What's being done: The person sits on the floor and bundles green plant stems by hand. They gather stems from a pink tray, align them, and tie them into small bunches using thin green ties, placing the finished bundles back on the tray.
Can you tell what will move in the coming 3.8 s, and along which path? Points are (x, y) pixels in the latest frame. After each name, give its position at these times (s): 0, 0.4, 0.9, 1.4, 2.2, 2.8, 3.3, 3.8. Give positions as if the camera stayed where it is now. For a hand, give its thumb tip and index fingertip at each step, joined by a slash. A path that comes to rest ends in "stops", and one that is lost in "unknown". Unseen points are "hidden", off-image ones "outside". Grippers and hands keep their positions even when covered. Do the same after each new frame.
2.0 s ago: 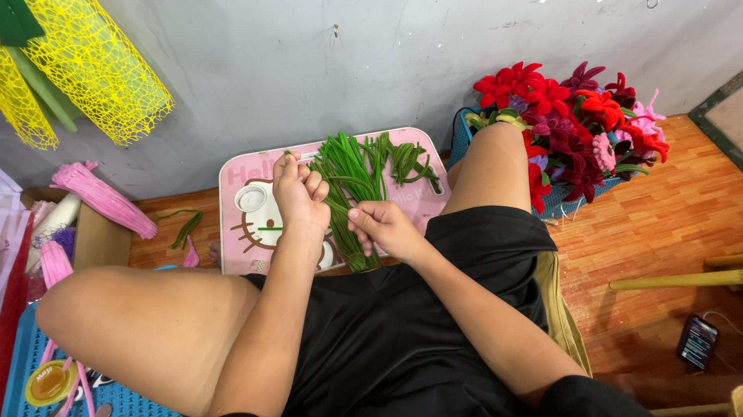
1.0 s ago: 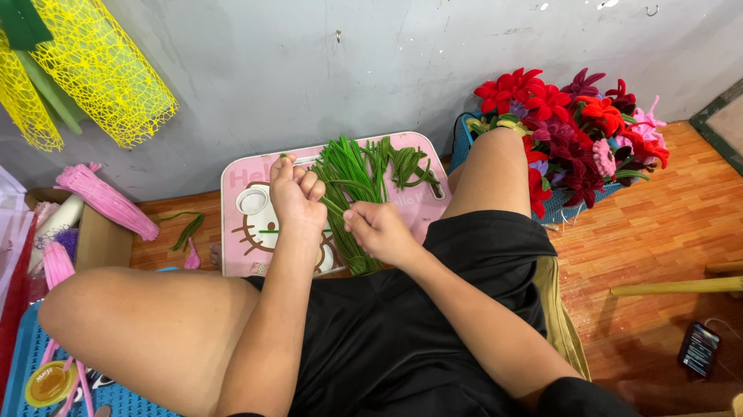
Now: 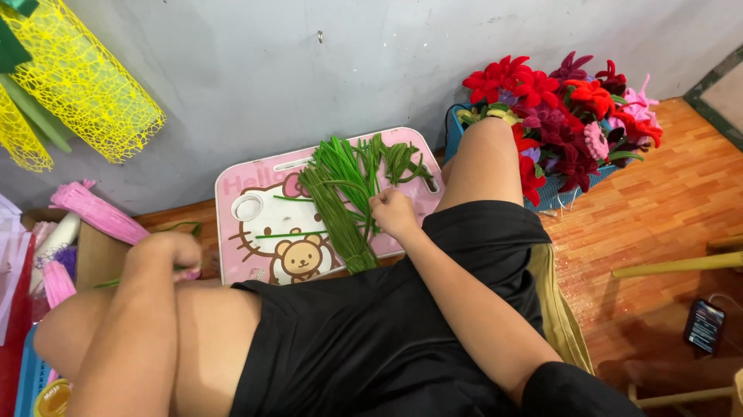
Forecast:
folded olive-green stem bundle: (114, 283) (99, 250) (108, 251) (249, 231) (310, 213) (325, 254) (334, 252) (287, 215)
long olive-green stem: (353, 188) (351, 188) (350, 189) (337, 194) (307, 183) (345, 211) (363, 191) (251, 159)
left hand: (190, 273)/(192, 280) (159, 257)/(152, 256) (161, 274)/(152, 283) (302, 242)/(303, 247) (299, 180)/(304, 178) (327, 181)/(336, 180) (350, 195)/(357, 197) (246, 170)/(248, 170)
right hand: (375, 202)/(375, 209) (372, 216)/(377, 220) (369, 224)/(372, 229) (356, 216)/(357, 224) (344, 218)/(340, 223) (356, 201)/(352, 192) (387, 178)/(383, 175) (332, 235)/(324, 232)

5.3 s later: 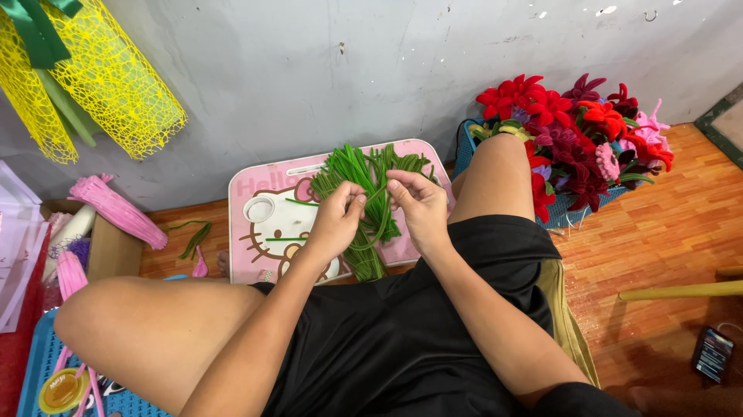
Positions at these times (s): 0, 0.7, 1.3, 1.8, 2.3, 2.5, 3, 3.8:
folded olive-green stem bundle: (367, 232) (368, 238) (374, 243) (378, 245) (362, 235) stops
left hand: (362, 198)/(366, 200) (372, 197)/(373, 196) (376, 199)/(378, 199) (375, 204)/(374, 204) (349, 194)/(349, 193) (360, 194)/(359, 193) (360, 191)/(364, 186) (361, 189)/(364, 184)
right hand: (390, 183)/(389, 173) (378, 189)/(376, 186) (379, 190)/(375, 187) (377, 192)/(383, 183) (362, 207)/(359, 197) (372, 200)/(369, 192) stops

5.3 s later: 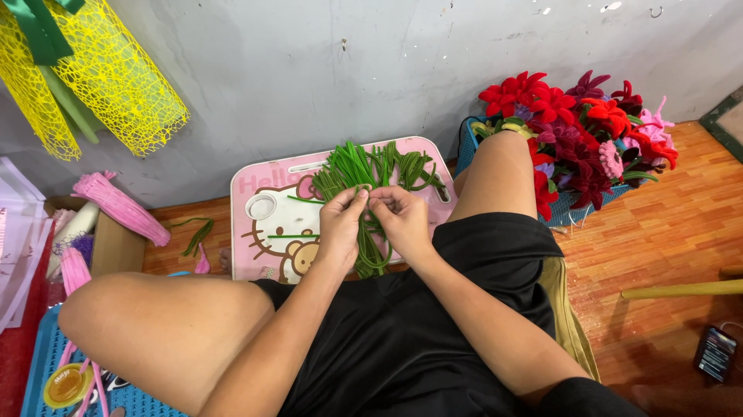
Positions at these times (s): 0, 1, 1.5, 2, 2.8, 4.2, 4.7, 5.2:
folded olive-green stem bundle: (368, 232) (317, 200) (319, 201) (322, 201) (326, 200) (321, 178) (348, 194) (335, 194)
left hand: (367, 190)/(369, 184) (270, 175)/(277, 174) (278, 171)/(282, 169) (279, 170)/(284, 167) (299, 172)/(306, 167) (278, 160)/(291, 151) (323, 172)/(336, 173) (334, 191)/(338, 192)
right hand: (371, 204)/(369, 198) (349, 209)/(343, 215) (351, 214)/(352, 218) (355, 210)/(358, 206) (349, 216)/(350, 213) (353, 214)/(348, 214) (365, 212)/(361, 215) (371, 240)/(368, 231)

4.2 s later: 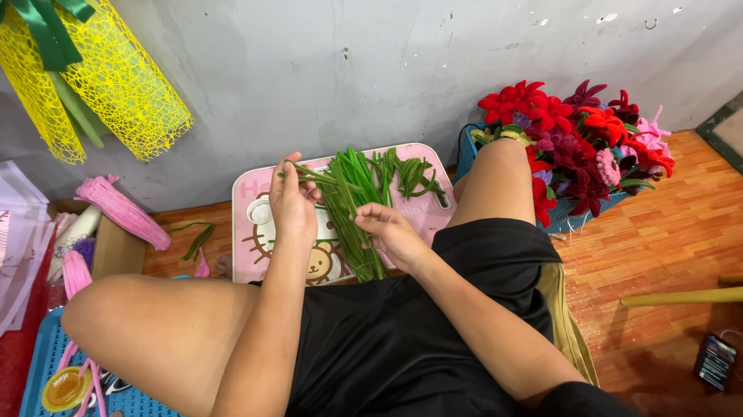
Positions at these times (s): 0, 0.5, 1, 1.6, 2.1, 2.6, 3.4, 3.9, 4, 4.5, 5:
folded olive-green stem bundle: (325, 181) (351, 197) (339, 197) (322, 168) (364, 198) (356, 187) (354, 195) (358, 192) (367, 198) (379, 214) (380, 218)
thin olive-green tie stem: hidden hidden (375, 227) (396, 185) (395, 186) (379, 184) (378, 191) (386, 186) (386, 186) (389, 200) (403, 196)
left hand: (284, 163)/(297, 154) (327, 175)/(339, 176) (338, 195)/(341, 195) (299, 177)/(296, 170) (357, 207)/(363, 189) (354, 197)/(356, 193) (346, 187)/(349, 184) (345, 184)/(347, 181) (358, 194)/(362, 191) (372, 217)/(375, 213) (371, 222)/(376, 219)
right hand: (356, 217)/(352, 217) (368, 215)/(364, 218) (373, 243)/(370, 234) (384, 196)/(390, 166) (382, 185)/(375, 186) (382, 186)/(388, 166) (385, 186)/(382, 176) (381, 186)/(373, 186) (382, 183)/(375, 182) (390, 174)/(381, 176) (415, 162)/(403, 164)

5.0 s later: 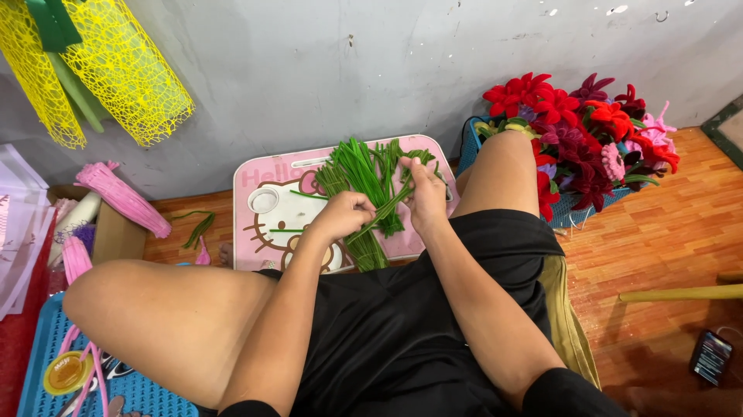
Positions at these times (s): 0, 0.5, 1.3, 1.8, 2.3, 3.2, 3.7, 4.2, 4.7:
folded olive-green stem bundle: (381, 213) (386, 193) (383, 190) (383, 188) (396, 186) (398, 188) (402, 175) (394, 138) (397, 136)
thin olive-green tie stem: (404, 191) (412, 185) (411, 184) (409, 184) (424, 184) (425, 188) (414, 131) (428, 115) (424, 121)
left hand: (371, 217)/(376, 214) (392, 210)/(383, 187) (371, 188)/(375, 196) (370, 188)/(371, 195) (377, 193)/(375, 200) (372, 193)/(364, 207) (395, 193)/(401, 180) (369, 153)/(373, 154) (371, 145)/(378, 127)
right hand: (416, 157)/(404, 159) (419, 161)/(407, 163) (421, 156)/(404, 157) (421, 157)/(405, 160) (442, 159)/(427, 165) (444, 159)/(433, 169) (407, 119)/(399, 133) (435, 101)/(423, 117) (435, 97)/(433, 117)

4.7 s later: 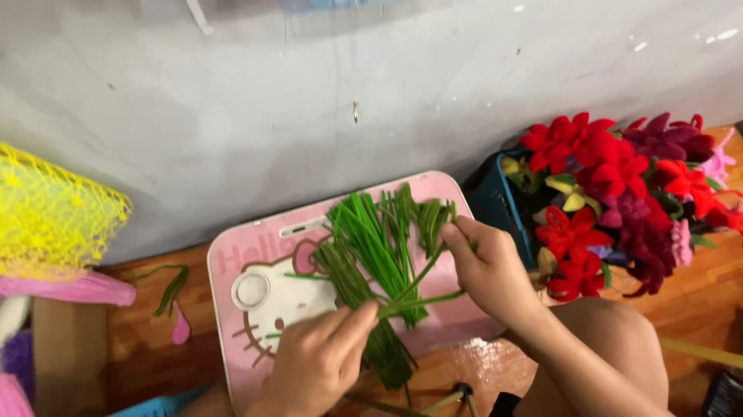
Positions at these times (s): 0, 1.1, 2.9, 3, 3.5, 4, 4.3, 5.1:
folded olive-green stem bundle: (401, 303) (388, 239) (384, 221) (411, 202) (395, 206) (402, 206) (405, 210) (397, 216)
thin olive-green tie stem: (437, 278) (427, 222) hidden hidden hidden hidden hidden hidden
left hand: (366, 325)/(374, 302) (353, 254)/(362, 248) (360, 260)/(364, 230) (387, 236)/(389, 214) (368, 235)/(365, 225) (373, 246)/(376, 239) (366, 244)/(368, 240) (367, 249)/(370, 244)
right hand: (448, 233)/(445, 255) (446, 178)/(444, 202) (680, 378)/(667, 387) (655, 369)/(662, 391) (433, 255)/(426, 250) (405, 217)/(403, 226) (401, 225)/(397, 231) (474, 182)/(467, 184)

